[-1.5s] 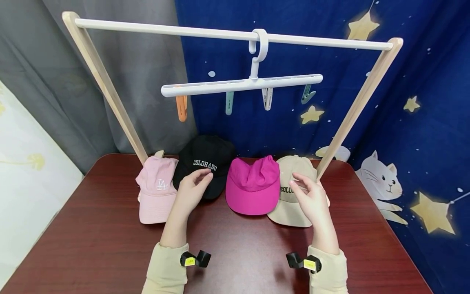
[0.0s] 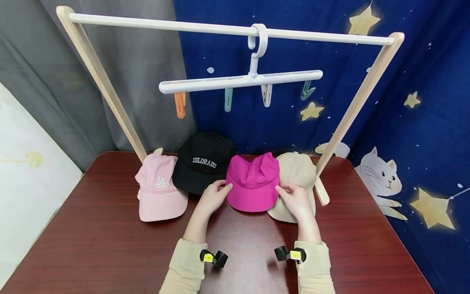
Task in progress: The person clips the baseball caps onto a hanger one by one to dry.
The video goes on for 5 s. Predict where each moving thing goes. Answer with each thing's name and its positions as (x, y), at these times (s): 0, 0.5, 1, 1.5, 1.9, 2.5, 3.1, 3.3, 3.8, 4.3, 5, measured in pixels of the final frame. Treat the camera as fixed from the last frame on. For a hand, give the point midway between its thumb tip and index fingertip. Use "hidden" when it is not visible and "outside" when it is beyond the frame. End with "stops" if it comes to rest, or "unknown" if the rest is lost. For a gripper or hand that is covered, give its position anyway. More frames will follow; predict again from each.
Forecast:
magenta baseball cap: (253, 182) (253, 182) (254, 183) (254, 183) (255, 182) (253, 179) (255, 175) (254, 175) (254, 175) (256, 172) (257, 169)
right hand: (275, 186) (273, 189) (273, 190) (274, 189) (275, 187) (274, 185) (275, 182) (275, 182) (275, 182) (279, 178) (280, 177)

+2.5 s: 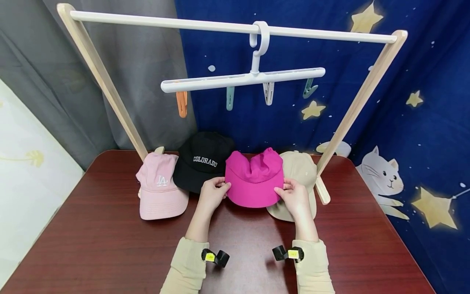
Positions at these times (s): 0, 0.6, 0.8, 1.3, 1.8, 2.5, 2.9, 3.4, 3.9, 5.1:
magenta baseball cap: (254, 178) (255, 174) (255, 174) (255, 173) (257, 170) (258, 168) (260, 165) (262, 161) (262, 156) (261, 149)
left hand: (224, 183) (226, 177) (225, 176) (226, 177) (227, 175) (228, 176) (230, 174) (231, 170) (231, 168) (230, 160)
right hand: (275, 184) (276, 182) (276, 181) (276, 181) (280, 178) (281, 176) (282, 173) (285, 167) (285, 162) (285, 153)

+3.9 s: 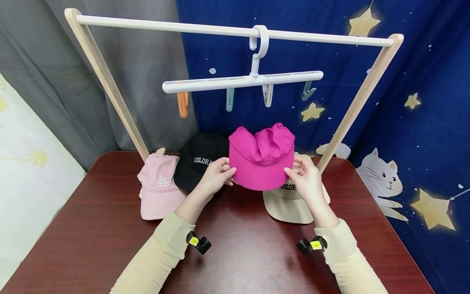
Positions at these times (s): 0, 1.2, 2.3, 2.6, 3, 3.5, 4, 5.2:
magenta baseball cap: (261, 157) (261, 150) (258, 148) stops
left hand: (231, 169) (230, 161) (228, 160) stops
right hand: (284, 163) (284, 154) (290, 136) (294, 124) (292, 109) (285, 94) (276, 93) (269, 93)

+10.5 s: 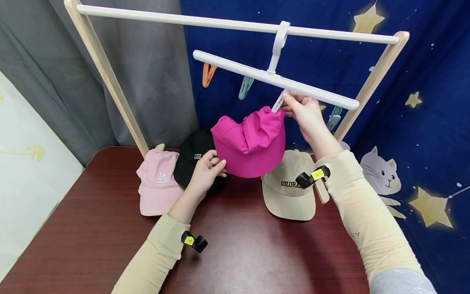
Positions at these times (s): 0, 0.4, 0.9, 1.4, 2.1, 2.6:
magenta baseball cap: (249, 142) (250, 144) (253, 145) (257, 145) (262, 144) (265, 141)
left hand: (221, 159) (224, 163) (229, 167) (234, 170) (238, 170) (238, 169)

